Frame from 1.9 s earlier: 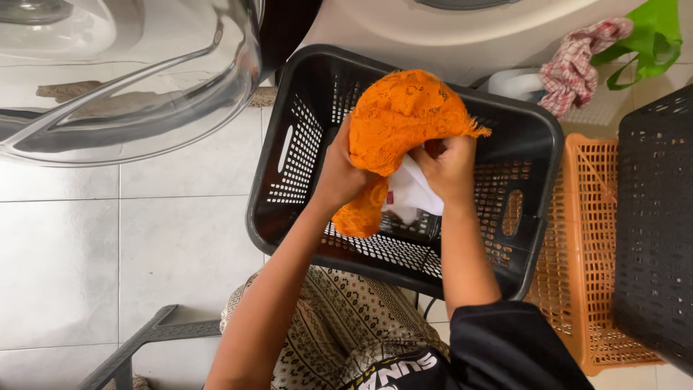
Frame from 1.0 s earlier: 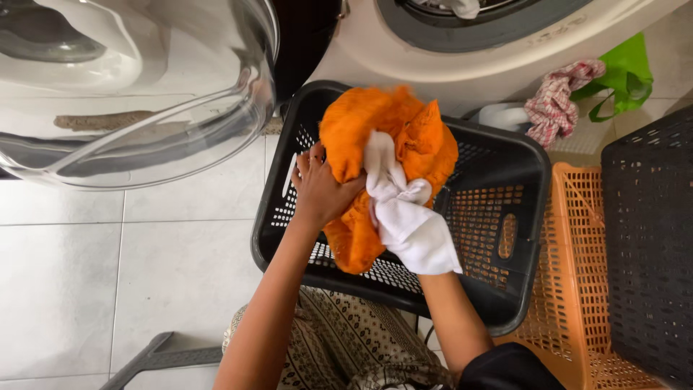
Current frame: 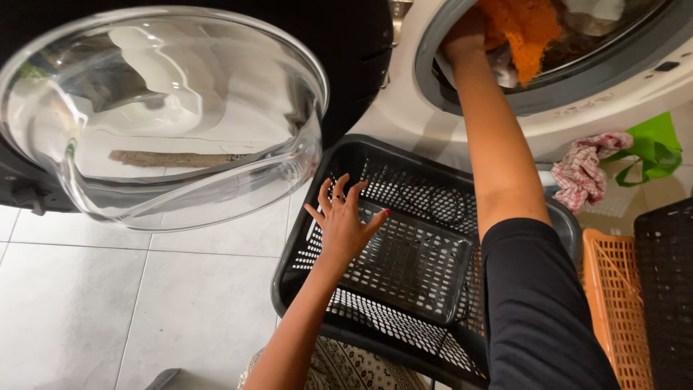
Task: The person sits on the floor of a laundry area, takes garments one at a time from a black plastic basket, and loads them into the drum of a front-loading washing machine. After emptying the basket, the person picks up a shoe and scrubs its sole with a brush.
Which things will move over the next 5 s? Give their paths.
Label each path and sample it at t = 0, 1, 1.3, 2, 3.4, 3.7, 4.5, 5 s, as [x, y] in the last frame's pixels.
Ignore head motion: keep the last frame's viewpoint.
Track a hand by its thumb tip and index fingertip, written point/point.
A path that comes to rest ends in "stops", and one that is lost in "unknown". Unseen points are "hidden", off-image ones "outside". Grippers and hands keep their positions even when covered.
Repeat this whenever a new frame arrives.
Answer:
orange and white cloth bundle: [518, 30] [471, 32] [479, 33] hidden [487, 25] [477, 35] [472, 26] [477, 35]
left hand: [387, 217]/[365, 185] [392, 219]/[375, 189] [390, 220]/[373, 193] [434, 135]/[447, 92] [419, 148]/[418, 101] [412, 159]/[411, 113] [418, 167]/[418, 122] [400, 169]/[404, 124]
right hand: [420, 41]/outside [464, 40]/[472, 15] [454, 54]/[465, 12] unknown

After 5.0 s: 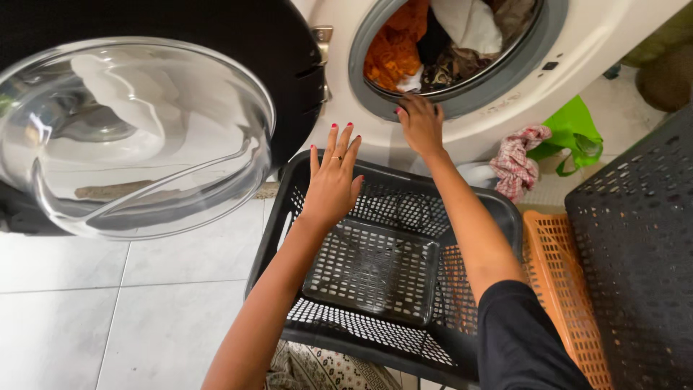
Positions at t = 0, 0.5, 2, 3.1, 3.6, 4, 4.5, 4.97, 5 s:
black plastic laundry basket: [379, 271] [379, 271] [404, 277] outside outside outside outside outside outside
round washing machine door: [135, 130] [135, 130] hidden [187, 185] [230, 183] [286, 207] [386, 181] [423, 102] [428, 95]
left hand: [361, 179]/[359, 137] outside unknown
right hand: [398, 101]/[401, 87] [323, 185]/[324, 162] outside/[401, 371] outside outside unknown

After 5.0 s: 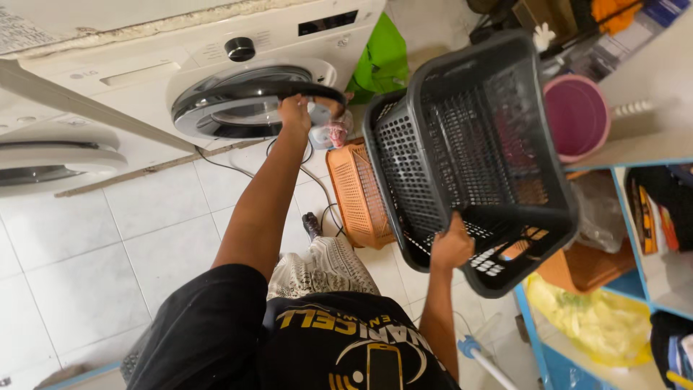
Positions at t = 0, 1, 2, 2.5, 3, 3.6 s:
black plastic laundry basket: [487, 163] [407, 133] hidden hidden hidden hidden
left hand: [297, 79]/[287, 75] [193, 158]/[123, 157] outside outside outside outside
right hand: [445, 231]/[458, 211] [223, 124]/[219, 92] outside outside outside outside

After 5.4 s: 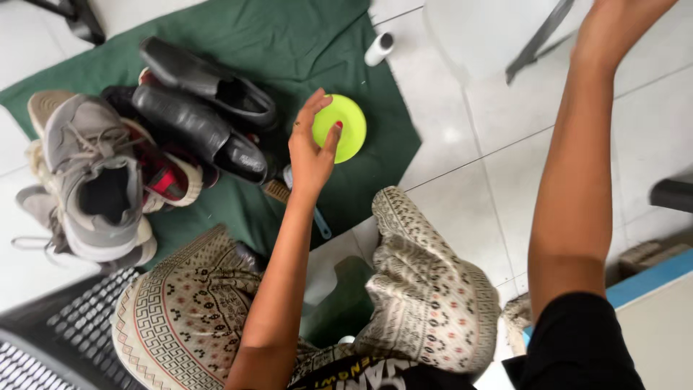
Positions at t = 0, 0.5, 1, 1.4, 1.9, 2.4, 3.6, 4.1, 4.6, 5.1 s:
large white plastic jug: hidden [461, 155] [425, 156] [425, 165] [433, 168] [432, 170] [435, 166] [526, 57] [506, 36] [475, 4]
small white bottle with black cap: [379, 49] [379, 49] [379, 49] [379, 49] [379, 49] [379, 49] [379, 49] [379, 49] [379, 49] [384, 63]
left hand: [340, 127]/[330, 101] [416, 130]/[410, 123] [381, 142]/[400, 143] [381, 149]/[404, 155] [386, 156]/[411, 162] [386, 158]/[410, 158] [397, 146]/[411, 149] [375, 110]/[382, 93] [311, 97]/[313, 80] [284, 145]/[277, 122]

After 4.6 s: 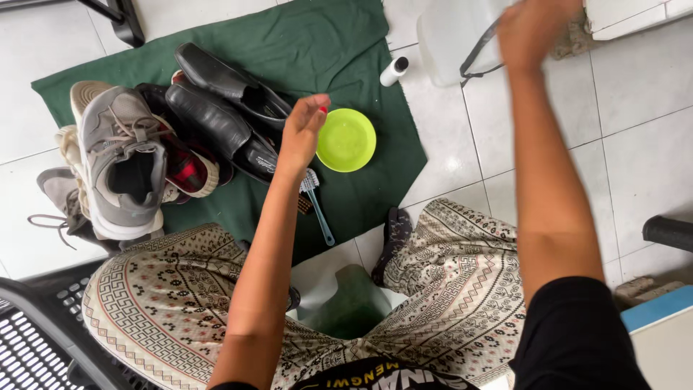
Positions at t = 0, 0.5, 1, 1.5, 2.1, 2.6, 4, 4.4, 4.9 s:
large white plastic jug: [511, 65] [484, 29] stops
small white bottle with black cap: [393, 71] [396, 84] [368, 77] [323, 129] [316, 165] [310, 152] [383, 125] [366, 137] [306, 166]
left hand: [326, 110]/[329, 95] [297, 151]/[293, 129] [280, 138]/[275, 114] [338, 142]/[320, 108] [310, 137]/[302, 123] [264, 98]/[285, 102] [307, 118]/[283, 91] [324, 121]/[293, 87] [307, 124]/[310, 107]

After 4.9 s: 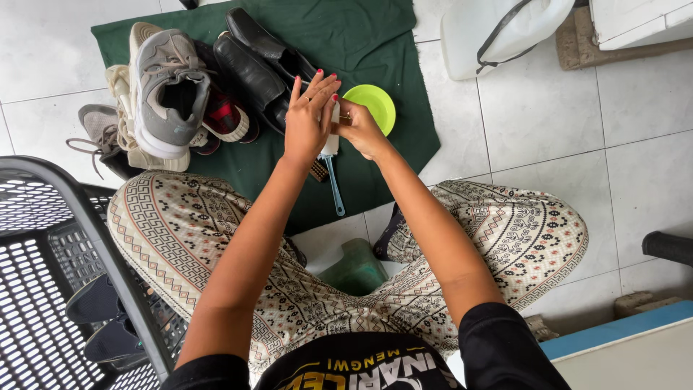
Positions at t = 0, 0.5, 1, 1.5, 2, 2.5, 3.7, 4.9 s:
small white bottle with black cap: [330, 128] [420, 70] [419, 78] stops
black leather loafer: [254, 81] [254, 81] [254, 81] [268, 83] [278, 81] [297, 72] [313, 66] [319, 65]
blue-handled scrub brush: [334, 182] [334, 182] [334, 182] [334, 182] [340, 177] [370, 130] [385, 120] [402, 101]
left hand: [333, 99]/[337, 83] [320, 149]/[309, 117] [316, 155]/[304, 129] [314, 116]/[260, 92] [281, 107]/[266, 84] [289, 95]/[289, 79] [302, 94]/[304, 76] [301, 89]/[309, 72]
right hand: [314, 121]/[311, 103] [405, 64]/[431, 43] [374, 90]/[390, 71] [319, 121]/[328, 95] [328, 189]/[345, 178] [368, 143]/[376, 135] [389, 133]/[396, 123] [404, 92]/[392, 99]

